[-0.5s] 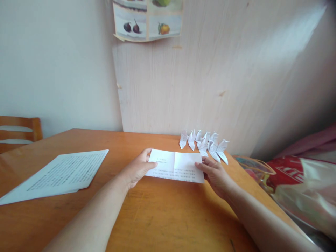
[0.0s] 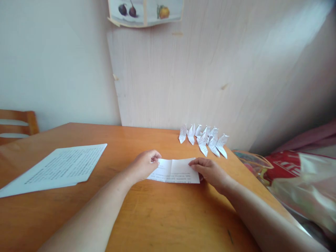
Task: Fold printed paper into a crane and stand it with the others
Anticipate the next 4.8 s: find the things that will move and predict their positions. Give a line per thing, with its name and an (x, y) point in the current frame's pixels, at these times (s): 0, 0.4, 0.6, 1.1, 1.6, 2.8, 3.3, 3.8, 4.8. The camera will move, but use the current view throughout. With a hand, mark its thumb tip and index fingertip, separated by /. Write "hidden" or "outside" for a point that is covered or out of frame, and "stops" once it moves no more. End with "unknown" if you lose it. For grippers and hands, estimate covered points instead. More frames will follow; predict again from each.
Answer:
left hand: (159, 164)/(161, 159) (161, 176)/(166, 176) (161, 176)/(166, 176) (163, 180)/(167, 177) (164, 186)/(167, 180) (161, 188)/(167, 180) (169, 187)/(167, 179) (168, 188)/(167, 179) (164, 181)/(166, 181)
right hand: (192, 167)/(190, 168) (197, 183)/(185, 172) (194, 179)/(185, 171) (198, 179)/(185, 178) (187, 181)/(188, 186) (184, 176)/(185, 173) stops

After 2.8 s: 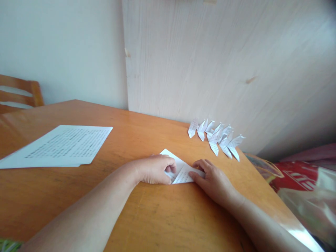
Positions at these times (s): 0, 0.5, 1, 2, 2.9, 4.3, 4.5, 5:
left hand: (168, 183)/(174, 175) (177, 183)/(174, 174) (176, 184)/(174, 174) (171, 176)/(173, 176) (177, 183)/(174, 174) (175, 181)/(180, 171) (175, 180)/(187, 172) (176, 180)/(185, 175)

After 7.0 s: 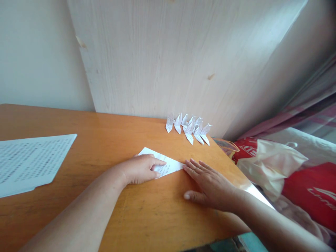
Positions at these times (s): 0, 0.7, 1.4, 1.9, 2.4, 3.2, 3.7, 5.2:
right hand: (186, 200)/(184, 166) (176, 165)/(175, 169) (164, 176)/(166, 175) (162, 178)/(163, 176) (159, 179)/(164, 176) (164, 178)/(164, 173) (168, 175)/(170, 171) (192, 167)/(193, 165)

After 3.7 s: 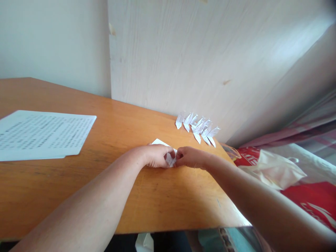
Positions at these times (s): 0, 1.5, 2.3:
left hand: (169, 169)/(174, 161) (166, 166)/(172, 158) (165, 162)/(170, 158)
right hand: (177, 167)/(179, 163) (198, 163)/(200, 162) (195, 159)/(192, 159)

